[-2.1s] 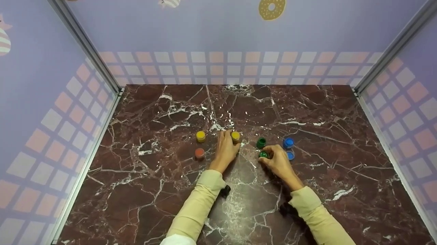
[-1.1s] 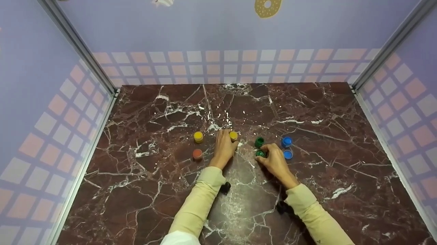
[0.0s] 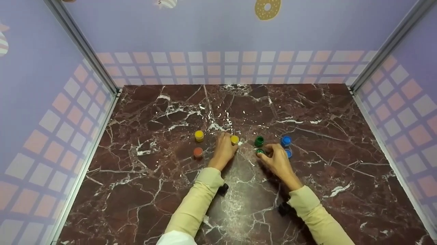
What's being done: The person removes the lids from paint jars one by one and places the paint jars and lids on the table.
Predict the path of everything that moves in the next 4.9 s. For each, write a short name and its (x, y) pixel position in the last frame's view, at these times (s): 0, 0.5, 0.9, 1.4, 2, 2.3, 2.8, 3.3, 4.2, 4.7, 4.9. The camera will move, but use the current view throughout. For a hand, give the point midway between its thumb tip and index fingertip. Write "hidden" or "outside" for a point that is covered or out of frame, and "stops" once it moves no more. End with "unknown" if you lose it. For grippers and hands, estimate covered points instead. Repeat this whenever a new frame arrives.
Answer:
dark yellow paint jar: (235, 142) (235, 153) (239, 164) (241, 174) (243, 176) stops
yellow paint jar lid: (235, 139) (236, 150) (240, 162) (242, 172) (244, 175) stops
left hand: (233, 139) (235, 150) (238, 163) (240, 173) stops
right hand: (259, 148) (256, 150) (247, 156) (241, 166) (241, 174) (240, 174) (240, 174) (238, 175) (241, 172) (243, 165) (241, 168)

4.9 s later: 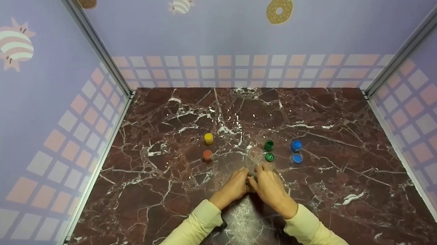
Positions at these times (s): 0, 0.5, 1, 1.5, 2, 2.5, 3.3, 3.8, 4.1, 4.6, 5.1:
right hand: (250, 172) (250, 176) (249, 177) (248, 178) (248, 182) (248, 180) (250, 169) (249, 176) (249, 177) (248, 178) (248, 181)

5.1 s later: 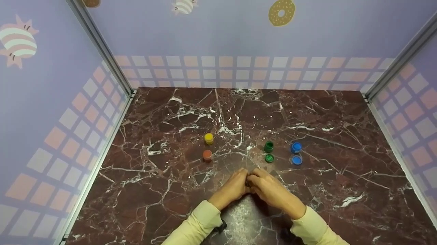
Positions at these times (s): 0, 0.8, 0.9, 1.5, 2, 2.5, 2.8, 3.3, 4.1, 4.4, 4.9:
right hand: (247, 181) (255, 173) (258, 170) (254, 171) (250, 178) (249, 179) (248, 179) (246, 180) (251, 172) (253, 167) (250, 175)

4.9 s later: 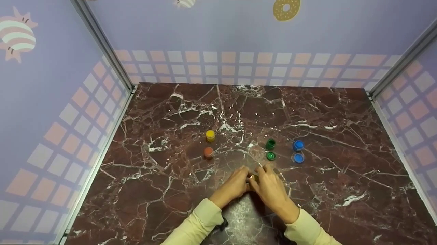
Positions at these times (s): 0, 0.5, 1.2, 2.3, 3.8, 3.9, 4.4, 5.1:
right hand: (251, 173) (251, 175) (249, 178) (247, 181) (250, 177) (250, 177) (249, 177) (257, 175)

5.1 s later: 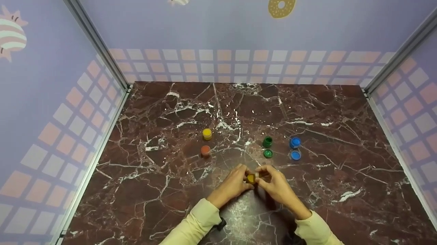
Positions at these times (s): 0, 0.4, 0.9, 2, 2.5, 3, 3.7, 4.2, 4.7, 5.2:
dark yellow paint jar: (251, 179) (251, 179) (251, 179) (272, 174) (284, 169) (292, 168) (297, 166) stops
yellow paint jar lid: (257, 176) (262, 173) (267, 178) (294, 179) (300, 178) (307, 177) (307, 179) (303, 181) (297, 179) (297, 179)
left hand: (250, 178) (250, 178) (250, 178) (271, 173) (282, 168) (288, 166) (293, 164) (293, 165) (287, 163) (280, 159)
right hand: (254, 172) (258, 169) (265, 173) (292, 174) (297, 173) (303, 173) (302, 175) (299, 177) (293, 175) (294, 175)

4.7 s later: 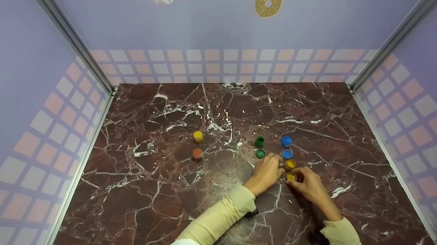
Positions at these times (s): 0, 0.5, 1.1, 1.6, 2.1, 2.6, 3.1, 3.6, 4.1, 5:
orange-red paint jar: (197, 154) (197, 154) (197, 154) (197, 154) (197, 154) (196, 153) (197, 153) (207, 159) (224, 168) (236, 177)
left hand: (280, 162) (272, 160) (234, 149) (198, 146) (192, 147) (196, 149) (199, 151) (209, 158) (225, 167) (237, 177)
right hand: (286, 174) (287, 174) (285, 176) (284, 176) (284, 176) (285, 175) (284, 176) (285, 175) (286, 174) (268, 171)

